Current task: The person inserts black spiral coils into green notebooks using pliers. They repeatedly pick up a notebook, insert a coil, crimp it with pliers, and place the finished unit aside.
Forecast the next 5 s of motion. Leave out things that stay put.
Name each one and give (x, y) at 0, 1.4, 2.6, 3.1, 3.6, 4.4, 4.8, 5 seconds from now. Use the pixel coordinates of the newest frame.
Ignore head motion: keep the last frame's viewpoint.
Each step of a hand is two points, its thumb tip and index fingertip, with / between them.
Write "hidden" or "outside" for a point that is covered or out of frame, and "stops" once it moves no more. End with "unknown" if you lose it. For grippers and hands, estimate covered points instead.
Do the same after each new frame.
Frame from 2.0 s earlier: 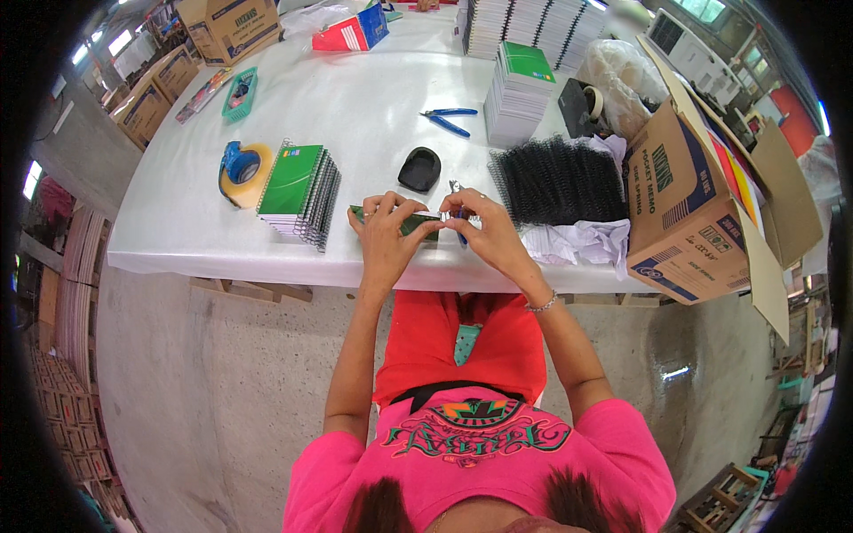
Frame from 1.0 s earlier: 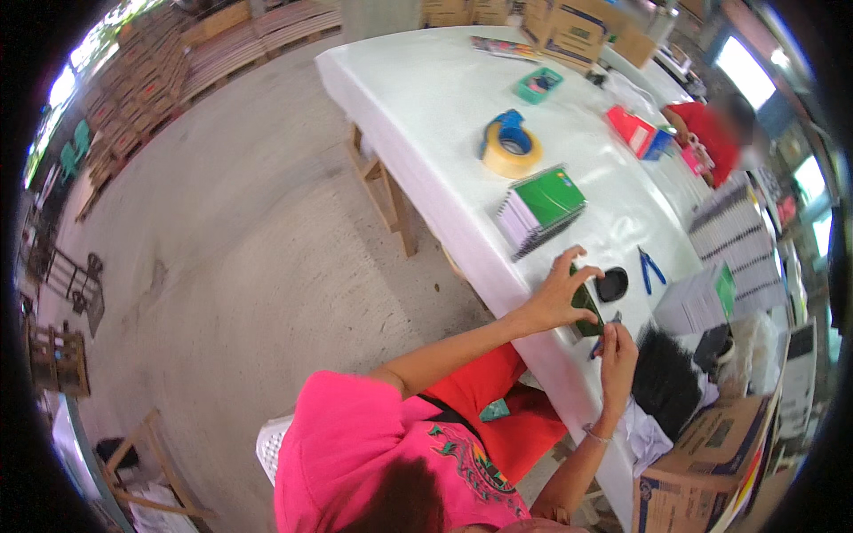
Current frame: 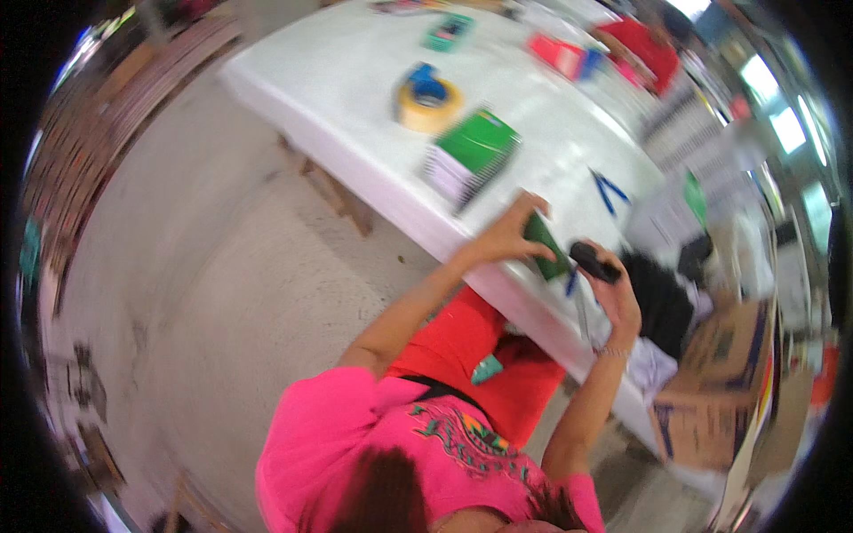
black rounded pad tool: (594, 263) (603, 248) (603, 248) (603, 248) (603, 248) (594, 243) (603, 250) (606, 251)
left hand: (550, 259)/(545, 213) (541, 253)/(529, 214) (537, 250)/(526, 213) (539, 251)/(527, 215) (545, 254)/(536, 215) (553, 257)/(545, 211) (556, 257)/(548, 197) (556, 257)/(547, 193)

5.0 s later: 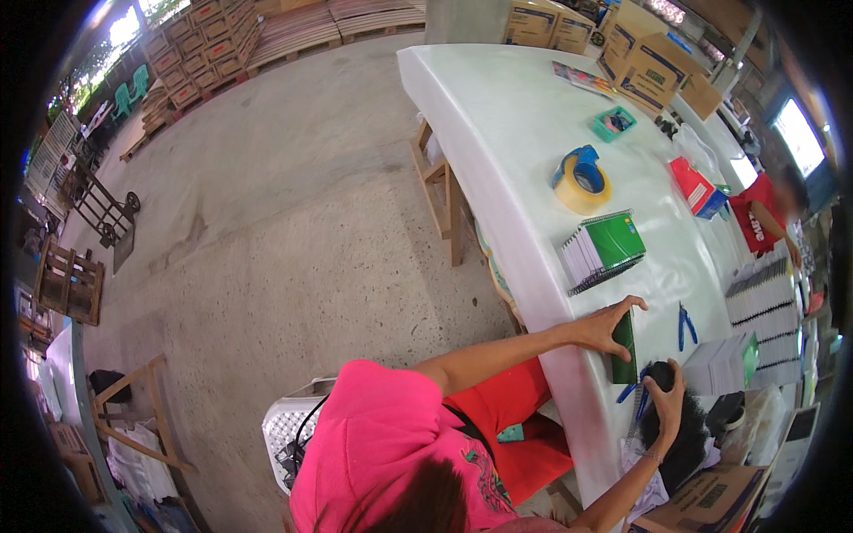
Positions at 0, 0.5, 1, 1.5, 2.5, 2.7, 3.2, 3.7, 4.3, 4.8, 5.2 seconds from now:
green pocket notebook: (624, 345) (623, 347) (622, 348) (622, 351) (621, 357) (622, 358) (622, 360) (614, 360) stops
black spiral coil: (634, 413) (634, 413) (634, 413) (634, 413) (623, 420) (621, 423) (632, 421) (625, 403) (633, 408) (626, 391) (626, 380)
black rounded pad tool: (660, 377) (640, 404) (661, 409) (659, 406) (641, 392) (641, 393) (666, 396) (643, 386) (645, 387) (650, 376) (668, 352)
left hand: (624, 364)/(642, 308) (624, 367)/(644, 309) (622, 368)/(643, 313) (622, 367)/(643, 320) (620, 360)/(640, 328) (620, 360)/(639, 330) (620, 356)/(634, 330) (612, 352)/(624, 327) stops
right hand: (648, 382)/(671, 359) (652, 406)/(647, 389) (659, 414)/(655, 389) (669, 412)/(661, 389) (644, 397)/(646, 378) (651, 405)/(642, 379) (677, 401)/(665, 381) (647, 393)/(640, 394) (667, 380)/(648, 391) (661, 359)/(648, 383) (680, 344)/(663, 373)

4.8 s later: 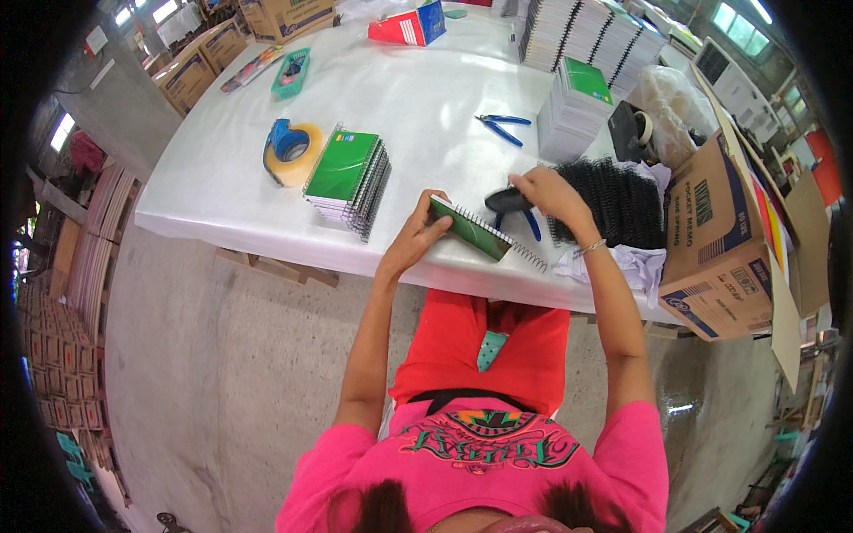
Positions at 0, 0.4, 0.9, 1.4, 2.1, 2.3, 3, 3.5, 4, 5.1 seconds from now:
green pocket notebook: (469, 229) (465, 231) (468, 230) (447, 240) (455, 238) (431, 211) (444, 208) stops
black spiral coil: (503, 237) (491, 231) (484, 227) (451, 223) (459, 220) (437, 189) (443, 192) (447, 188) (447, 193) (441, 188)
black rounded pad tool: (509, 200) (497, 169) (505, 164) stops
blue-handled pliers: (514, 212) (514, 212) (514, 212) (514, 212) (507, 206) (504, 204) (513, 215) (491, 245) (485, 242) (441, 228)
left hand: (450, 221)/(446, 202) (450, 221)/(446, 203) (449, 217)/(446, 201) (440, 230)/(440, 217) (430, 231)/(422, 216) (401, 210)/(389, 201) (415, 210)/(408, 200) (418, 208)/(410, 209) (420, 204)/(414, 201) (418, 204)/(416, 192)
right hand: (502, 177)/(519, 203) (500, 150)/(520, 182) (501, 167)/(509, 165) (452, 236)/(457, 217) (489, 210)/(485, 197) (495, 202)/(516, 181) (514, 214)/(510, 196) (524, 242)/(477, 235) (491, 258)/(471, 240) (436, 260)/(452, 211)

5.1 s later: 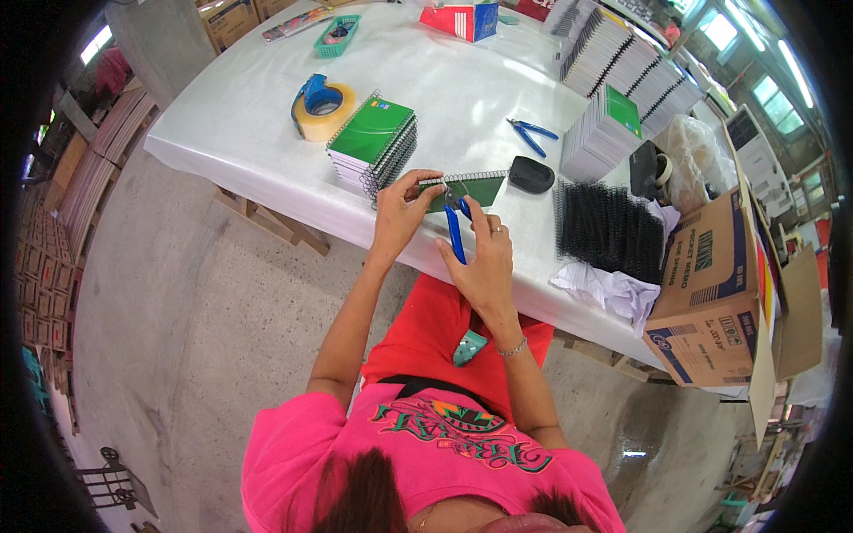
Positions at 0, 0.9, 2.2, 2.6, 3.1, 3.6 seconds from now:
green pocket notebook: (464, 192) (465, 196) (466, 190) (416, 122) (366, 120) (365, 126)
black spiral coil: (464, 176) (465, 182) (465, 176) (410, 91) (349, 96) (350, 106)
blue-handled pliers: (456, 213) (465, 217) (447, 227) (505, 207) (514, 211) (522, 214)
left hand: (438, 185)/(439, 174) (439, 193)/(436, 179) (431, 200)/(438, 182) (385, 125)/(375, 110) (336, 114)/(328, 116) (335, 126)/(331, 128)
right hand: (443, 243)/(471, 199) (451, 247)/(480, 203) (464, 225)/(429, 237) (489, 225)/(517, 204) (504, 219)/(528, 202) (564, 197)/(578, 179)

